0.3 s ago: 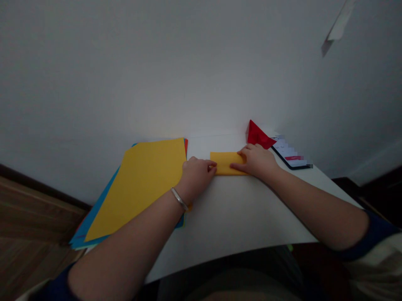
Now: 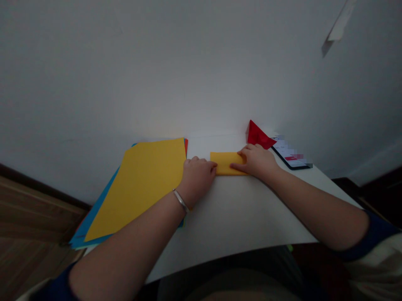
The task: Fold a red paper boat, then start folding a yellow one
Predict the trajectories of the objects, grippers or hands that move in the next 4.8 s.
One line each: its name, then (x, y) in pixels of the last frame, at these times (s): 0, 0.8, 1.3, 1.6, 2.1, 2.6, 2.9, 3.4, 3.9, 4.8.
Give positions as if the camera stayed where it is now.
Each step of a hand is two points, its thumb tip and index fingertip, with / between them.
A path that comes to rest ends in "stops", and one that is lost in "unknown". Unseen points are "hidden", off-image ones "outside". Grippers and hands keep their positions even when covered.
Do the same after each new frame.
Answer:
left hand: (215, 167)/(215, 168) (213, 172)/(216, 160) (217, 171)/(215, 160) (219, 172)/(216, 158) (218, 171)/(215, 157) (219, 172)/(217, 158) (219, 173)/(216, 158) (217, 174)/(216, 160) (212, 176)/(211, 160) (212, 171)/(209, 154)
right hand: (230, 165)/(239, 155) (231, 165)/(238, 155) (229, 166)/(234, 156) (231, 164)/(232, 155) (226, 175)/(220, 177) (228, 174)/(222, 177) (230, 174)/(224, 178) (240, 172)/(240, 175) (252, 167)/(253, 168) (241, 165)/(248, 165)

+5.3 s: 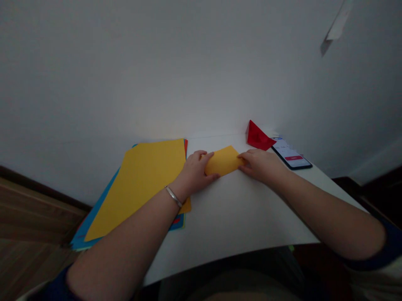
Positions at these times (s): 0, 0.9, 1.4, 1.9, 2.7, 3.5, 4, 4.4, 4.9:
left hand: (217, 174)/(212, 153) (222, 177)/(231, 168) (212, 174)/(223, 161) (226, 187)/(226, 168) (220, 175)/(220, 173) (208, 167)/(211, 158) (217, 172)/(218, 169) (227, 172)/(221, 172) (229, 173)/(224, 174)
right hand: (240, 165)/(240, 158) (237, 164)/(238, 138) (238, 162)/(231, 155) (242, 176)/(231, 172) unknown

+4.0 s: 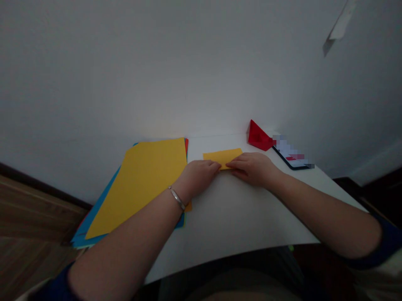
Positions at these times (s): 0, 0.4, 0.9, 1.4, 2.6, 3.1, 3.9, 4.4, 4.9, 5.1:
folded yellow paper sheet: (223, 159) (227, 160) (229, 159) (228, 159) (222, 157) (224, 159) (222, 156) (220, 160) (222, 146) (223, 146)
left hand: (217, 172)/(218, 169) (227, 172)/(221, 172) (229, 172)/(224, 174) (223, 167)/(219, 170) (218, 163)/(216, 166) (215, 166)/(215, 166) (198, 164)/(199, 164) (204, 160)/(203, 156) (201, 153)/(201, 155) (203, 153)/(201, 155)
right hand: (233, 171)/(228, 167) (232, 168)/(232, 169) (233, 171)/(234, 171) (241, 164)/(240, 166) (231, 167)/(228, 166) (231, 167)/(229, 169) (245, 152)/(244, 154) (237, 165)/(236, 166) (241, 157)/(236, 159) (242, 157)/(237, 146)

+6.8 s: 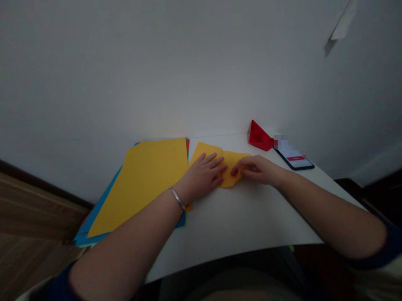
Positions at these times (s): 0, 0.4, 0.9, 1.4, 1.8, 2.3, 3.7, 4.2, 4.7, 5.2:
left hand: (221, 177)/(227, 167) (226, 188)/(227, 167) (226, 189)/(227, 167) (228, 178)/(232, 172) (233, 187)/(231, 168) (232, 188)/(231, 165) (233, 185)/(232, 166) (234, 187)/(231, 167) stops
right hand: (241, 173)/(234, 175) (240, 169)/(238, 170) (238, 164)/(236, 164) (237, 164)/(237, 164) (239, 165)/(239, 161) (238, 165)/(236, 165) (231, 179)/(235, 168) (235, 170)/(235, 163) (239, 166)/(240, 165) (239, 165)/(239, 165)

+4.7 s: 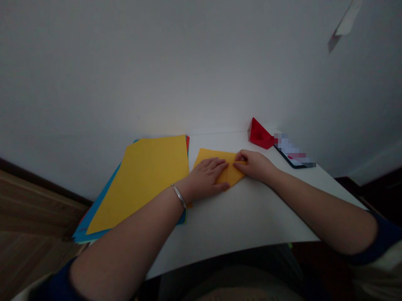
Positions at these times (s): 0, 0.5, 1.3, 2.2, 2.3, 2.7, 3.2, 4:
right hand: (235, 164)/(237, 163) (235, 163)/(236, 163) (231, 167)/(230, 168) (231, 180)/(230, 182) (231, 178)/(232, 180) (238, 169)/(239, 171) (244, 159)/(246, 162) (235, 170)/(232, 170)

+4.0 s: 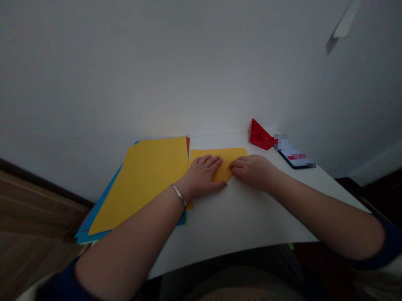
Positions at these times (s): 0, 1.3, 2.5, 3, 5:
folded yellow paper sheet: (221, 165) (224, 158) (215, 151) (220, 155) (222, 160)
left hand: (227, 184)/(222, 160) (224, 167)/(219, 169) (223, 170)/(219, 171) (212, 167)/(211, 167) (193, 146)/(191, 145)
right hand: (237, 172)/(234, 172) (240, 166)/(239, 166) (230, 171)/(228, 171) (241, 158)/(238, 159) (241, 158)/(242, 152)

